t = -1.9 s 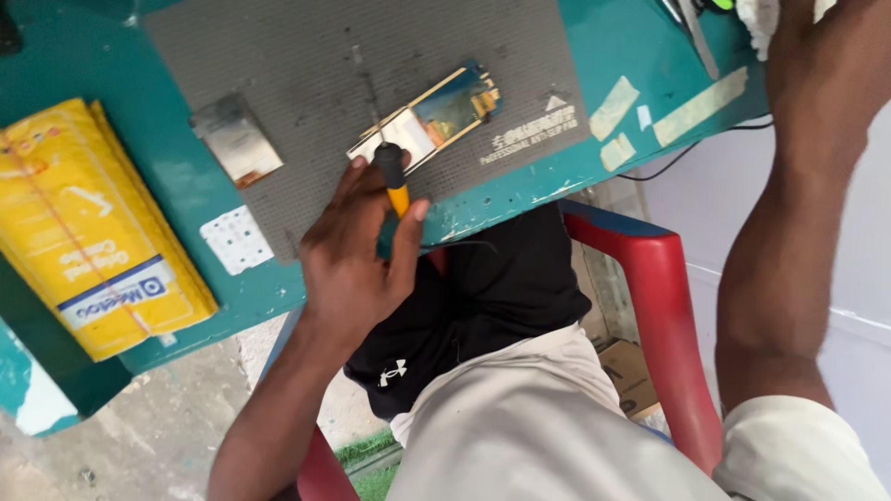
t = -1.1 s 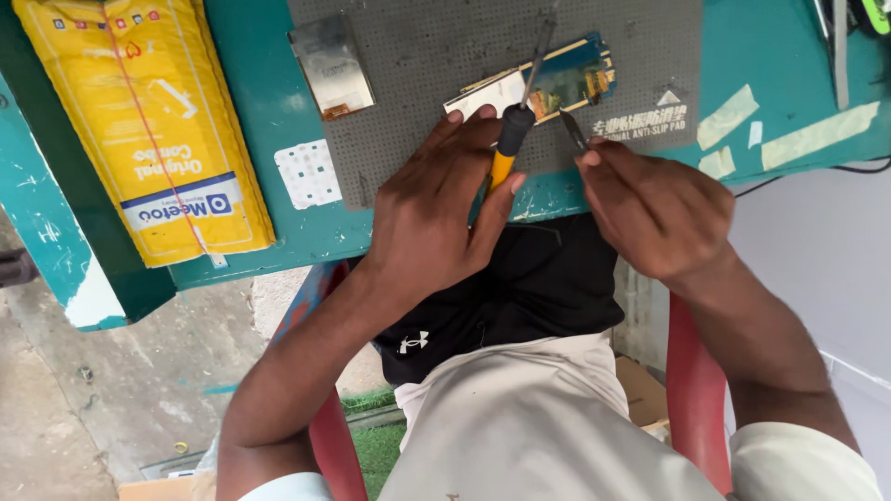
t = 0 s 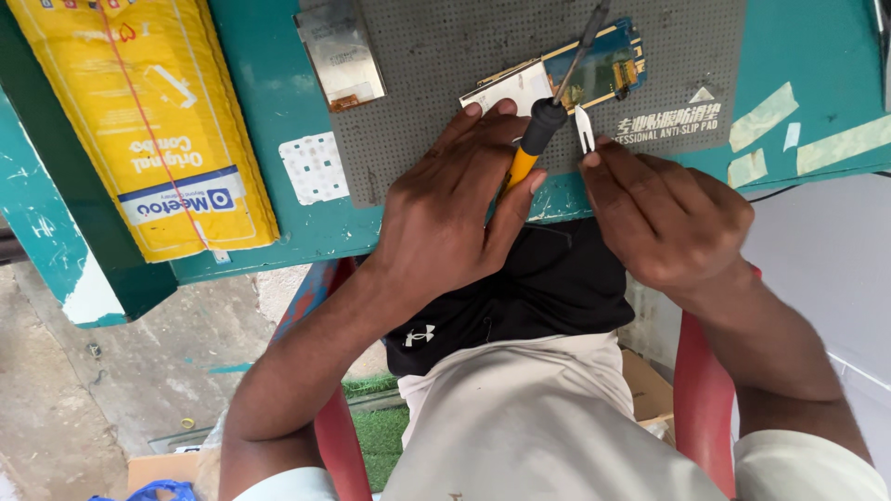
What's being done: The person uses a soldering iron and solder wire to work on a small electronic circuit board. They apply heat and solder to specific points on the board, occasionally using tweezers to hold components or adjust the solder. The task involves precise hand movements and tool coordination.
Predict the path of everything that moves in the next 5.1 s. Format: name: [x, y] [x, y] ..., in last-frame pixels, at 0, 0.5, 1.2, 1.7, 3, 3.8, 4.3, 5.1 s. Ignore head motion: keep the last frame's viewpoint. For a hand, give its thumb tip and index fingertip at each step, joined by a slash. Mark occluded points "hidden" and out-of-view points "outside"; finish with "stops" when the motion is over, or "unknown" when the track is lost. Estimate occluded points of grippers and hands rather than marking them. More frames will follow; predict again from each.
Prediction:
small metal blade tool: [585, 131] [582, 133] [597, 133] [596, 127] [611, 120] [594, 133] [595, 121] [590, 132]
right hand: [598, 158]/[596, 151] [588, 155]/[595, 161] [601, 140]/[618, 151] [604, 139]/[626, 148] [618, 138]/[639, 143] [600, 146]/[616, 158] [600, 140]/[616, 150] [598, 147]/[607, 155]

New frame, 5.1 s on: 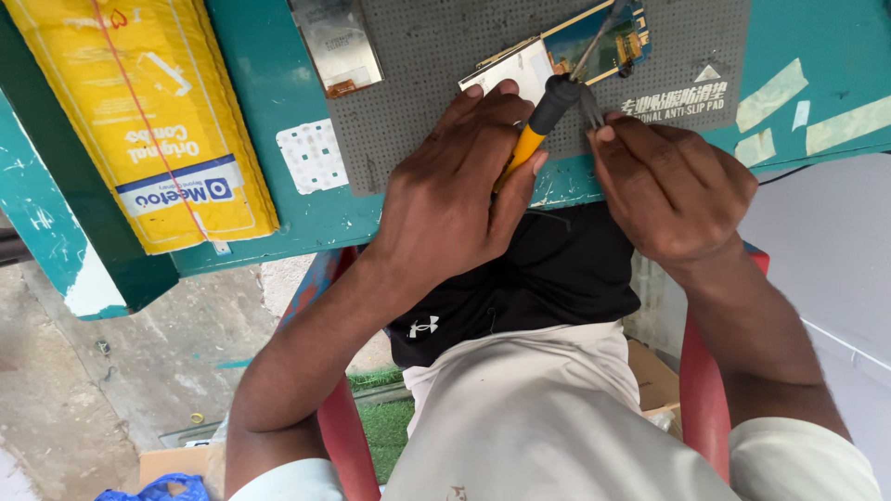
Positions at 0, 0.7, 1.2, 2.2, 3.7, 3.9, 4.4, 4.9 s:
small metal blade tool: [592, 109] [590, 107] [681, 78] hidden hidden hidden hidden hidden
blue phone circuit board: [596, 43] [597, 44] [597, 43] [575, 37] [572, 44] stops
white LCD panel with orange flex cable: [512, 72] [513, 74] [511, 73] [499, 82] [489, 86] stops
right hand: [599, 124]/[609, 132] [594, 121]/[606, 134] [685, 125]/[687, 131] [608, 80]/[596, 77] [587, 79]/[597, 80] [606, 82]/[604, 76] [608, 72]/[614, 71] [581, 75]/[601, 73]

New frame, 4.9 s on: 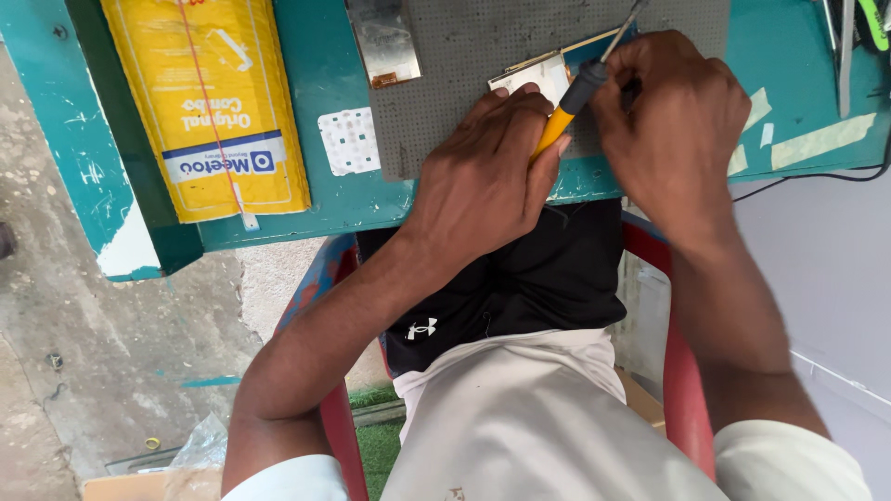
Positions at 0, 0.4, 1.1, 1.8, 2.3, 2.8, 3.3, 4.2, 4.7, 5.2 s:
yellow and black soldering iron: [583, 88] [581, 88] [580, 87] [579, 92] [572, 97] [565, 101] [560, 103] [555, 108] stops
small metal blade tool: hidden hidden hidden [671, 93] [677, 87] [702, 122] [708, 123] hidden hidden hidden
blue phone circuit board: [593, 54] [608, 52] [612, 50] [614, 65] [623, 60] [628, 60] [629, 60] [639, 59] [636, 65] [628, 61]
white LCD panel with orange flex cable: [533, 81] [535, 82] [537, 79] [541, 82] [548, 74] [555, 76] [555, 77] [567, 83] [570, 84] [557, 81]
left hand: [559, 146]/[540, 110] [560, 145]/[539, 107] [562, 142]/[541, 111] [564, 142]/[543, 119] [565, 145]/[543, 119] [567, 143]/[549, 123] [562, 147]/[545, 125] [563, 153]/[542, 138] [564, 154]/[541, 149] [558, 153]/[533, 136]
right hand: [601, 81]/[619, 78] [605, 78]/[618, 89] [620, 69]/[624, 84] [681, 98]/[705, 82] [671, 117]/[689, 108] [705, 153]/[721, 135] [712, 154]/[729, 144] outside unknown

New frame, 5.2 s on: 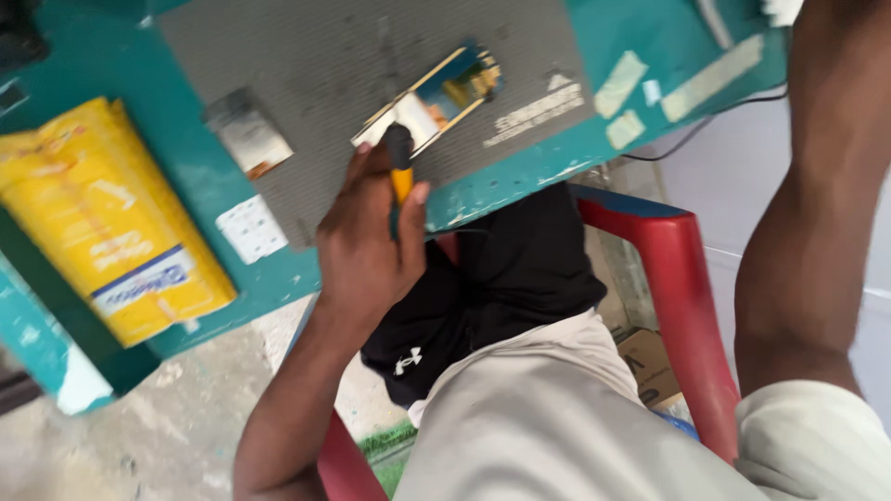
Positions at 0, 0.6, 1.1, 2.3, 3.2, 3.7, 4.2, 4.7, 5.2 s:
yellow and black soldering iron: [400, 149] [450, 192] [568, 72] [588, 153] [565, 136] [562, 135] [554, 115] [526, 105] [547, 107]
blue phone circuit board: [457, 86] [440, 78] [431, 64] [412, 28] [460, 120] [472, 134] [464, 101] [428, 55] [426, 67]
white LCD panel with orange flex cable: [395, 127] [382, 126] [377, 112] [363, 82] [401, 160] [416, 178] [408, 147] [380, 103] [385, 111]
left hand: [423, 188]/[398, 178] [445, 214]/[422, 199] [405, 160]/[338, 103] [382, 131]/[323, 75] [438, 179]/[386, 129] [453, 191]/[411, 143] [446, 162]/[400, 112] [421, 126]/[365, 71] [420, 131]/[366, 78]

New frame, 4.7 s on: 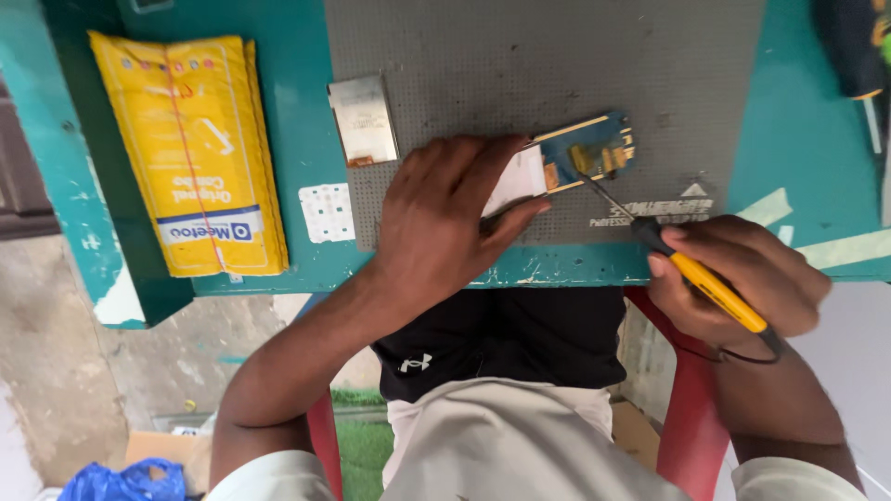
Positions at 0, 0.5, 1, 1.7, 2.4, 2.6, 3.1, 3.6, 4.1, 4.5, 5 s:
yellow and black soldering iron: [654, 237] [672, 244] [661, 267] [672, 282] [654, 273] [643, 267] [640, 268] [640, 277] stops
blue phone circuit board: [585, 152] [574, 158] [578, 158] [574, 175] [579, 173] [577, 172] [574, 164] stops
white LCD panel with orange flex cable: [514, 177] [514, 185] [516, 184] [513, 198] [516, 195] [517, 196] [519, 189] stops
left hand: [541, 211]/[514, 139] [536, 213]/[511, 146] [539, 216]/[513, 146] [536, 228]/[511, 160] [537, 229]/[510, 164] [534, 228]/[509, 163] [534, 218]/[516, 153] [533, 218]/[513, 156] [527, 222]/[509, 163] stops
right hand: [653, 242]/[681, 228] [650, 263]/[688, 244] [648, 286]/[702, 265] [626, 306]/[665, 302] [639, 289]/[676, 276] [633, 278]/[665, 262] [635, 277]/[658, 264] [641, 293]/[660, 266] [640, 302]/[658, 269] [640, 303]/[659, 270] [643, 308]/[663, 274]

